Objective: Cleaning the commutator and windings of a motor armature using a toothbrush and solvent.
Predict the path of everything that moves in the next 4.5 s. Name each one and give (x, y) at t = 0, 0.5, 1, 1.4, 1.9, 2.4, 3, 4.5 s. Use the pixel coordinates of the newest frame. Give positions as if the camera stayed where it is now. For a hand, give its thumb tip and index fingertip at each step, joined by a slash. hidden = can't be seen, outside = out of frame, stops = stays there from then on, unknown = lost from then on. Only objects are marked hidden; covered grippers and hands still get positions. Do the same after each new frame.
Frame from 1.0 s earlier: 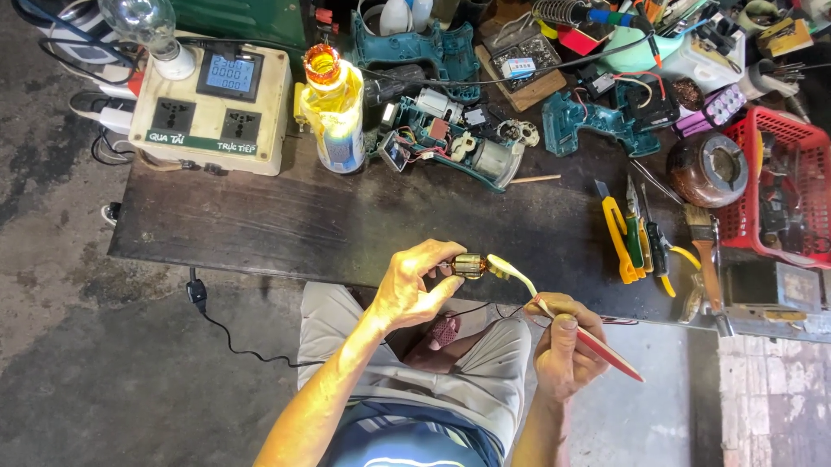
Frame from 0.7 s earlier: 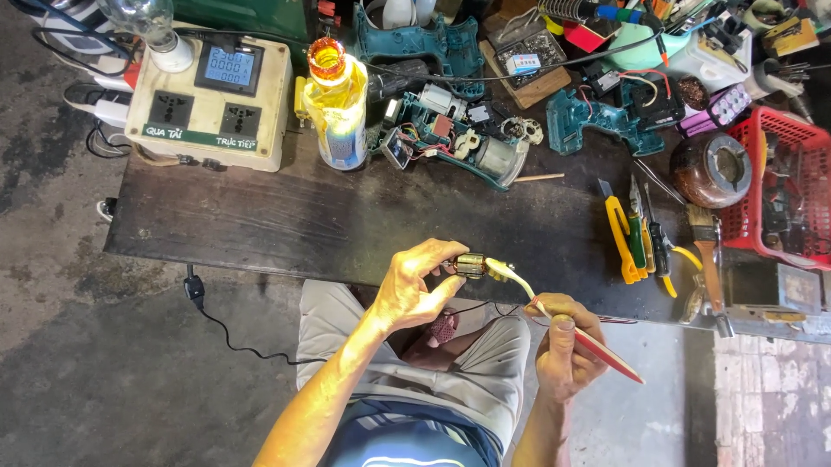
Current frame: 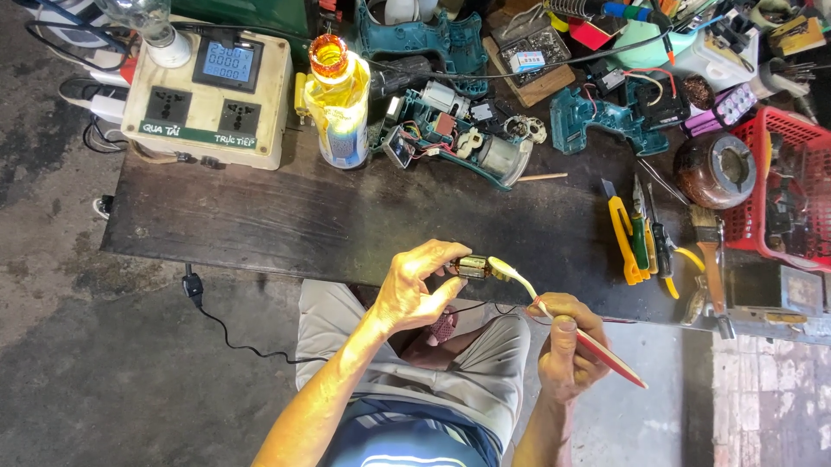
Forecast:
red and white toothbrush: (562, 324) (563, 323) (565, 331) (569, 332) (574, 329) (579, 324) (581, 312) (575, 301)
right hand: (562, 318)/(551, 309) (562, 318)/(552, 309) (561, 325)/(550, 313) (564, 323)/(553, 315) (570, 323)/(557, 313) (574, 318)/(560, 308) (580, 306)/(563, 299) (580, 292)/(575, 299)

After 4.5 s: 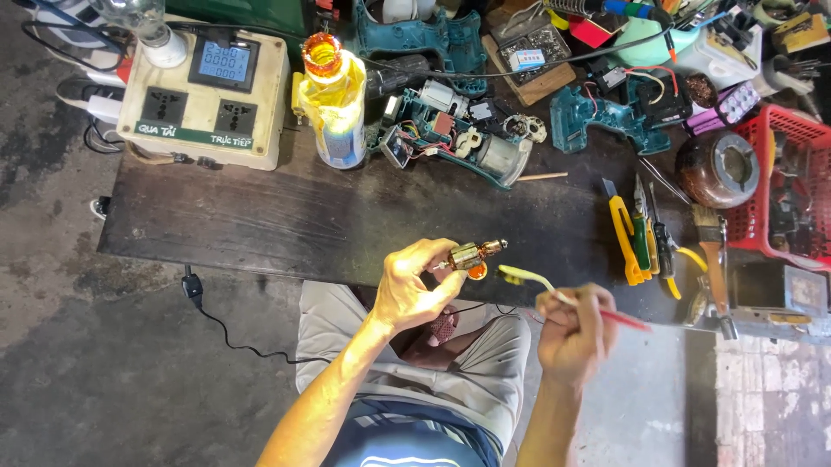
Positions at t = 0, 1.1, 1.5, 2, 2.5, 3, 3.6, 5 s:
small motor armature with copper windings: (467, 256) (451, 234) (454, 237) (445, 232) (447, 233) (450, 235) (469, 267) (463, 310)
red and white toothbrush: (574, 302) (545, 264) (530, 225) (532, 234) (536, 267) (532, 272) (545, 283) (545, 283)
left hand: (460, 273)/(460, 253) (444, 249)/(440, 223) (447, 254)/(442, 225) (437, 247)/(434, 220) (442, 249)/(437, 221) (444, 251)/(439, 223) (455, 276)/(458, 251) (454, 310)/(451, 295)
right hand: (579, 293)/(573, 300) (552, 259)/(552, 252) (554, 267)/(554, 255) (516, 235)/(515, 227) (521, 268)/(516, 265) (505, 277)/(515, 262) (509, 280)/(511, 262) (475, 334)/(468, 307)

